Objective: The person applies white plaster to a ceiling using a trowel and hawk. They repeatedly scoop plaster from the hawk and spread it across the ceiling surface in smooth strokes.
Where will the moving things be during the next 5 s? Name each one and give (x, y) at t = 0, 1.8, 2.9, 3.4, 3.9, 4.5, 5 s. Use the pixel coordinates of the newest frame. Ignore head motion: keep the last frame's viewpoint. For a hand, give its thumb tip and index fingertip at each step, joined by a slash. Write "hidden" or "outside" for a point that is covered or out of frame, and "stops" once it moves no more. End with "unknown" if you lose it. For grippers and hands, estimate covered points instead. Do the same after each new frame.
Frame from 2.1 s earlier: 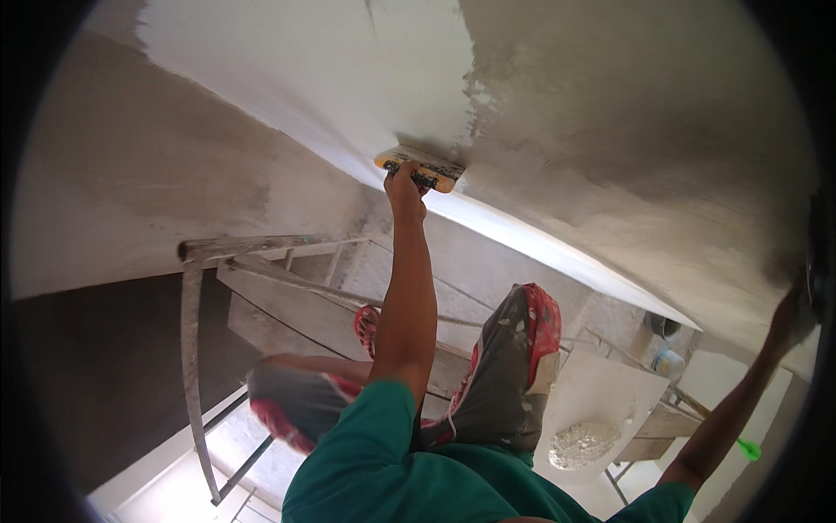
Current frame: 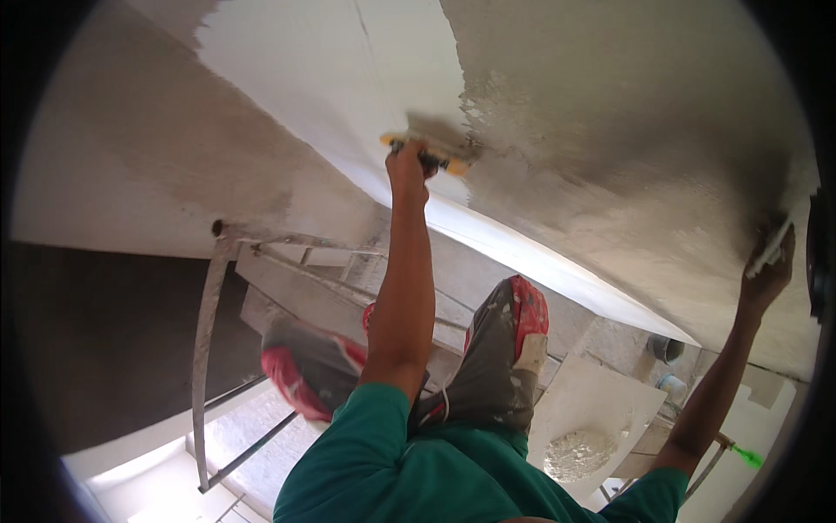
wide taping knife with yellow and black handle: (428, 149) (421, 189) (375, 200) (412, 204) (404, 184) (294, 11) (423, 216)
small metal putty knife: (771, 248) (794, 301) (784, 250) hidden hidden (762, 216) (529, 267)
left hand: (425, 139)/(426, 143) (414, 186)/(411, 183) (365, 198)/(361, 192) (406, 202)/(406, 203) (395, 180)/(395, 179) outside (416, 234)/(406, 201)
right hand: (770, 240)/(784, 222) (783, 280)/(791, 262) (770, 231)/(779, 220) unknown

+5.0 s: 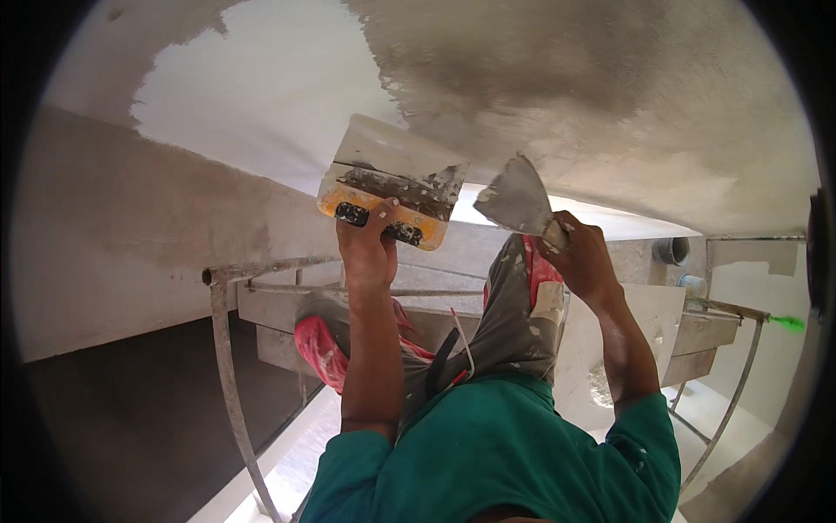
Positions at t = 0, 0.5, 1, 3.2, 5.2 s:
wide taping knife with yellow and black handle: (393, 184) (460, 202) (398, 218) (424, 169) (415, 181)
small metal putty knife: (520, 203) (518, 185) (500, 144) (729, 122) hidden
left hand: (393, 204)/(372, 177) (446, 232)/(462, 179) (385, 235)/(371, 214) (418, 170)/(415, 167) (414, 178)/(412, 180)
right hand: (538, 240)/(548, 224) (548, 227)/(549, 200) (512, 190)/(522, 168) (699, 117)/(710, 104) unknown

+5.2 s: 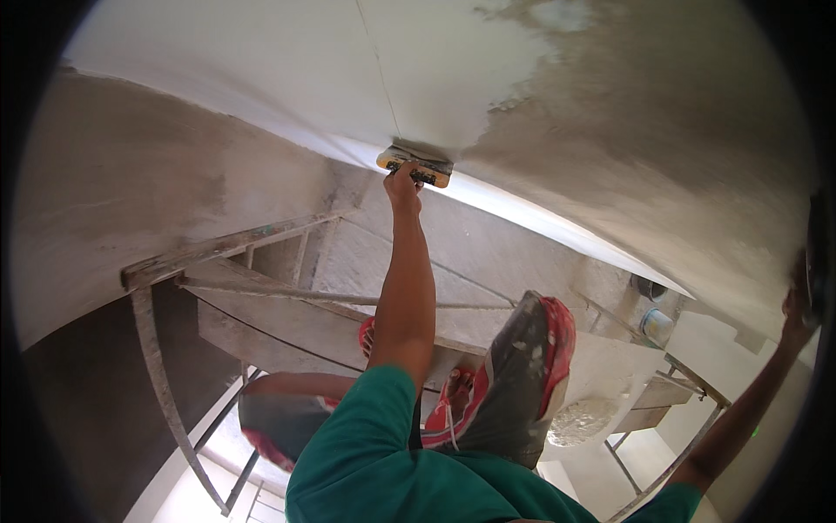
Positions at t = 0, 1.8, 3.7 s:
wide taping knife with yellow and black handle: (417, 165) (404, 163) (379, 158)
left hand: (416, 160)/(413, 162) (401, 160)/(399, 159) (375, 155)/(376, 155)

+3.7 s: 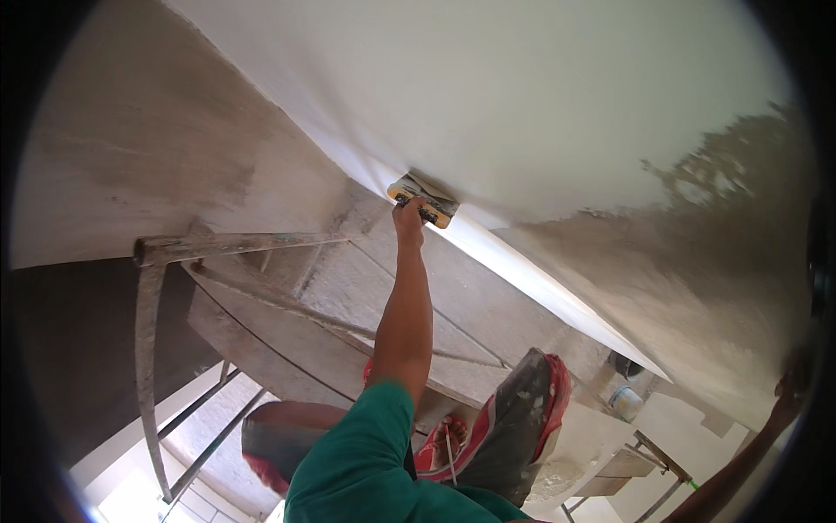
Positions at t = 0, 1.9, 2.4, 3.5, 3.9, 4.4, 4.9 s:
wide taping knife with yellow and black handle: (423, 200) (413, 190) outside (372, 210) (387, 192) (374, 163) outside
small metal putty knife: hidden hidden (779, 347) outside (578, 486) (567, 472) (535, 511)
left hand: (421, 196)/(420, 196) (409, 185)/(407, 185) outside (366, 211)/(364, 213) (383, 190)/(380, 192) (366, 156)/(362, 157) unknown

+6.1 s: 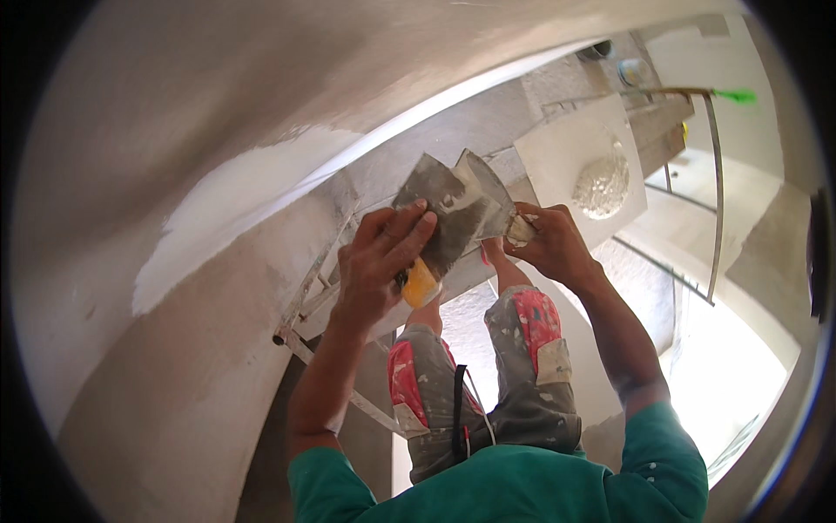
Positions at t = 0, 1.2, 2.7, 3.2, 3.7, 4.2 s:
wide taping knife with yellow and black handle: (431, 229) (570, 184) (575, 183) (562, 180) (598, 140) (593, 144)
small metal putty knife: (486, 199) (545, 412) (598, 292) (595, 291) (596, 293) hidden
left hand: (421, 252)/(431, 210) (557, 182)/(570, 177) (579, 180)/(577, 186) (565, 174)/(570, 178) (591, 141)/(592, 142) (584, 151)/(591, 152)
right hand: (507, 247)/(508, 210) (536, 430)/(539, 418) (587, 286)/(583, 292) stops

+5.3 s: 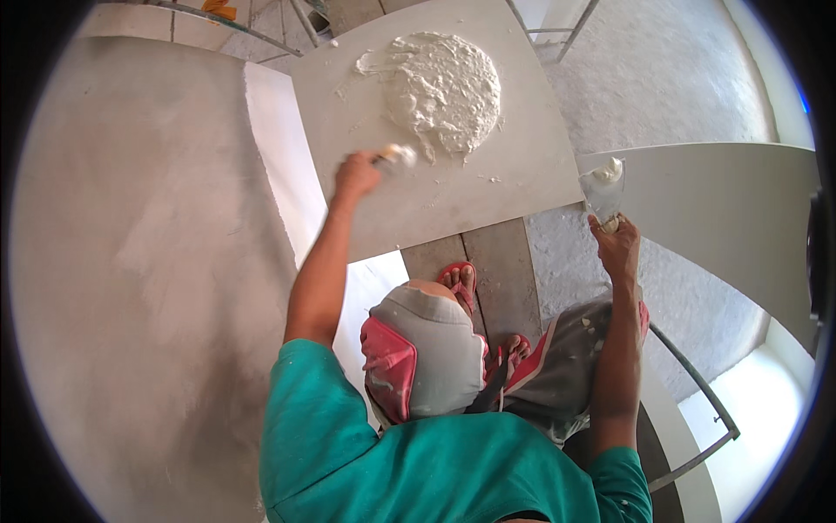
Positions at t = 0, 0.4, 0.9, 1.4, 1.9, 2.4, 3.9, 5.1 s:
wide taping knife with yellow and black handle: (388, 157) (399, 181) (331, 134) (359, 149) (410, 196) (410, 174) (367, 156) (390, 173)
small metal putty knife: (605, 190) (615, 194) (607, 197) (595, 191) (609, 192) (605, 191) (599, 192) (560, 189)
left hand: (374, 165)/(382, 151) (382, 185)/(391, 170) (338, 147)/(339, 141) (370, 159)/(372, 141) (400, 195)/(405, 187) (396, 171)/(405, 159) (379, 167)/(380, 149) (385, 185)/(387, 172)
right hand: (595, 219)/(601, 222) (601, 222)/(605, 223) (598, 225)/(603, 226) (589, 222)/(593, 217) (600, 224)/(604, 223) (597, 224)/(600, 221) (597, 221)/(602, 220) (565, 221)/(573, 221)

